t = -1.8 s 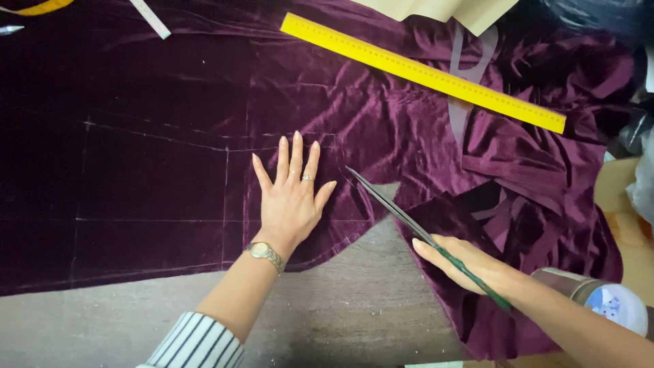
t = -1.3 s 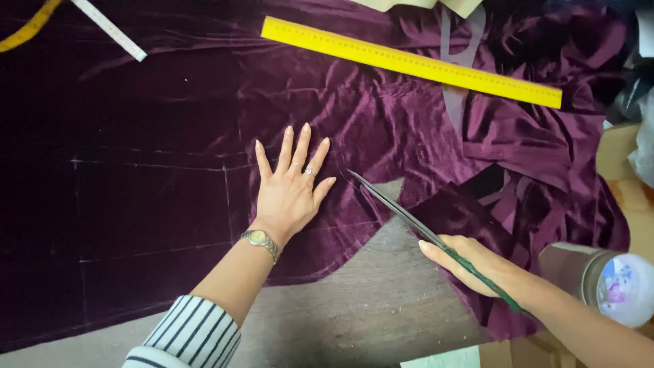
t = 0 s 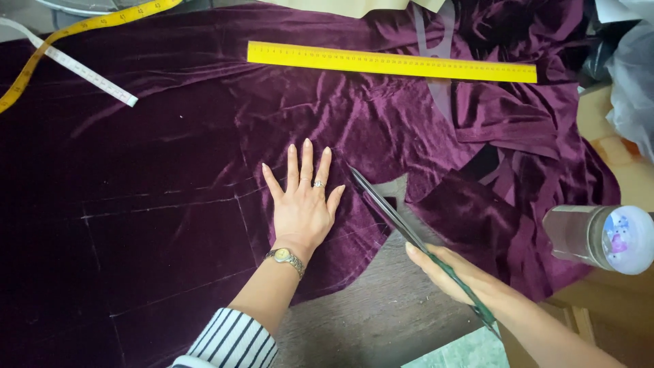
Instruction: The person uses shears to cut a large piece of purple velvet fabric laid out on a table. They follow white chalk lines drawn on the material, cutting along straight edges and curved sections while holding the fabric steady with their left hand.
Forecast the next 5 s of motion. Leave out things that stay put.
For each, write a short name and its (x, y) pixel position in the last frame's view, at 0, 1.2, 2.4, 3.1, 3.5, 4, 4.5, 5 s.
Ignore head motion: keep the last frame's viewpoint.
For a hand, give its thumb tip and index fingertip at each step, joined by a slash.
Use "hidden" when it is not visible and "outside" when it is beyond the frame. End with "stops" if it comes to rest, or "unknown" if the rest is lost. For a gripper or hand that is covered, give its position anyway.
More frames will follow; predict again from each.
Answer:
green-handled shears: (419, 243) (404, 251) (415, 221) (448, 170) (447, 154) (441, 144) (418, 132) (420, 132)
purple velvet fabric: (238, 201) (238, 201) (238, 201) (237, 217) stops
left hand: (342, 187)/(328, 149) (342, 190)/(327, 152) (345, 190)/(328, 153) (325, 226)/(280, 215) (326, 224)/(280, 214) (359, 210)/(315, 193) stops
right hand: (406, 247)/(430, 264) (388, 248)/(414, 274) (410, 235)/(415, 249) (452, 172)/(460, 192) (450, 151)/(466, 175) (444, 140)/(453, 166) (425, 142)/(440, 139) (422, 145)/(446, 132)

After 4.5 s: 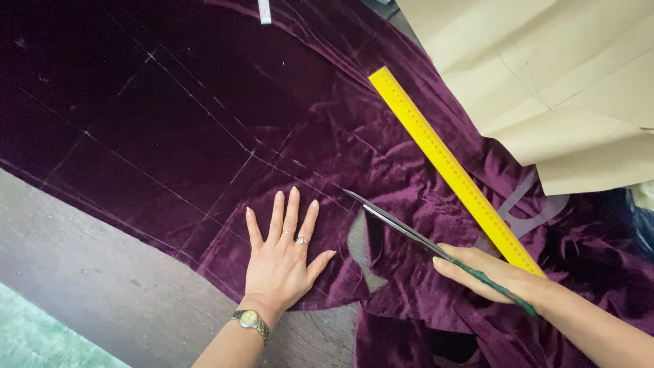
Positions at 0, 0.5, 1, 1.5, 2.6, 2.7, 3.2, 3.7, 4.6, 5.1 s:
green-handled shears: (437, 250) (438, 252) (421, 242) (417, 235) (375, 207) (366, 203) (362, 207) (346, 202) (343, 208) (312, 195)
left hand: (334, 253)/(317, 202) (333, 255)/(316, 204) (333, 256)/(314, 204) (332, 256)/(313, 206) (331, 257)/(309, 205) (330, 257)/(310, 206) (329, 257)/(307, 205) (324, 256)/(300, 203) (219, 180)/(193, 129) (218, 180)/(190, 127)
right hand: (433, 263)/(447, 275) (429, 262)/(457, 274) (413, 252)/(431, 264) (405, 246)/(433, 249) (362, 219)/(369, 229) (351, 213)/(376, 227) (346, 217)/(370, 225) (332, 210)/(349, 222) (330, 216)/(354, 226) (298, 202)/(317, 220)

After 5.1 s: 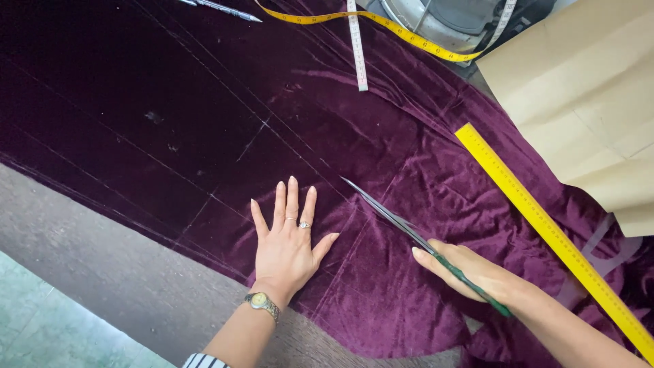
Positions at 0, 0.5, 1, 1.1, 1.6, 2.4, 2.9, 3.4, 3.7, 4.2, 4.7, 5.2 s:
green-handled shears: (426, 246) (426, 248) (409, 236) (405, 233) (406, 233) (386, 218) (360, 194) (345, 179) (340, 176) (321, 159) (319, 157) (329, 148)
left hand: (337, 234)/(312, 188) (336, 235)/(311, 188) (335, 237)/(310, 190) (335, 237)/(310, 191) (336, 238)/(310, 191) (335, 238)/(309, 190) (334, 237)/(308, 190) (334, 238)/(307, 190) (333, 238)/(306, 189) (332, 237)/(304, 189) (332, 238)/(302, 190) (350, 245)/(333, 198)
right hand: (414, 253)/(432, 270) (413, 256)/(436, 271) (395, 240)/(405, 257) (390, 237)/(399, 256) (391, 237)/(415, 253) (370, 220)/(394, 242) (344, 197)/(369, 216) (328, 179)/(354, 207) (320, 177)/(351, 198) (300, 155)/(327, 188) (297, 158)/(330, 184) (314, 147)/(338, 175)

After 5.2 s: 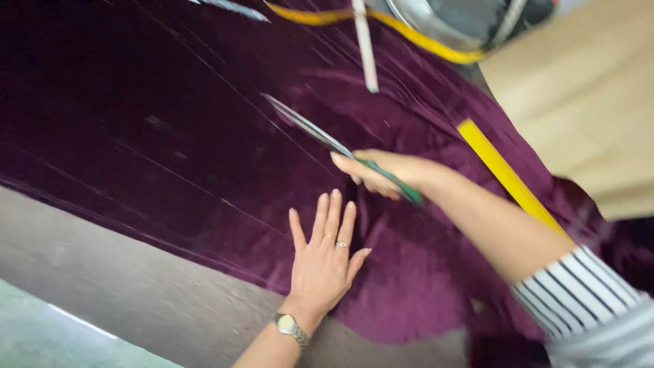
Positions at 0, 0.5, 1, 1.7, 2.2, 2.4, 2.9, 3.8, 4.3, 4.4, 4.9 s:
green-handled shears: (347, 153) (357, 155) (355, 156) (330, 147) (334, 164) (332, 162) (329, 164) (304, 147) (283, 129) stops
left hand: (370, 248)/(353, 203) (462, 334)/(463, 322) (458, 322)/(455, 324) (363, 274)/(346, 268) (206, 109)/(179, 65) (210, 112)/(180, 69) (210, 111)/(181, 66) (207, 115)/(174, 66) (209, 116)/(174, 65) (208, 117)/(172, 65) (137, 67)/(102, 12)
right hand: (335, 153)/(356, 180) (341, 156)/(360, 184) (337, 156)/(360, 182) (315, 149)/(337, 174) (320, 169)/(337, 185) (318, 165)/(337, 184) (316, 165)/(337, 188) (290, 146)/(311, 173) (264, 127)/(287, 156) (265, 126)/(288, 154) (256, 123)/(280, 153)

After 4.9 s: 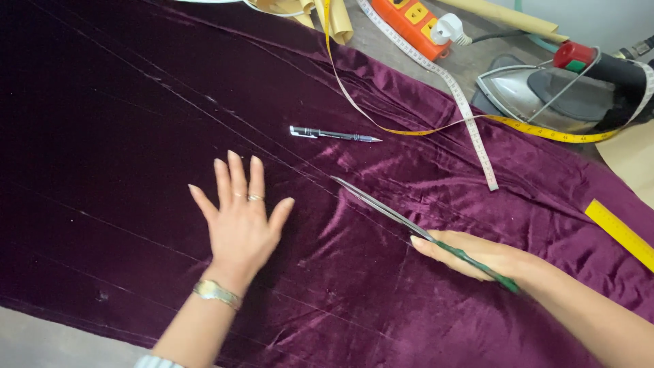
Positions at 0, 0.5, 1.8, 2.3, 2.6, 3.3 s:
green-handled shears: (426, 235) (408, 229) (372, 195) (354, 185) (351, 186) (308, 165)
left hand: (291, 202)/(256, 159) (276, 196)/(246, 156) (277, 192)/(246, 151) (277, 194)/(243, 151) (275, 196)/(240, 153) (269, 196)/(232, 152)
right hand: (402, 233)/(425, 255) (395, 234)/(422, 255) (359, 196)/(385, 216) (344, 192)/(370, 214) (335, 189)/(361, 210) (291, 174)/(330, 187)

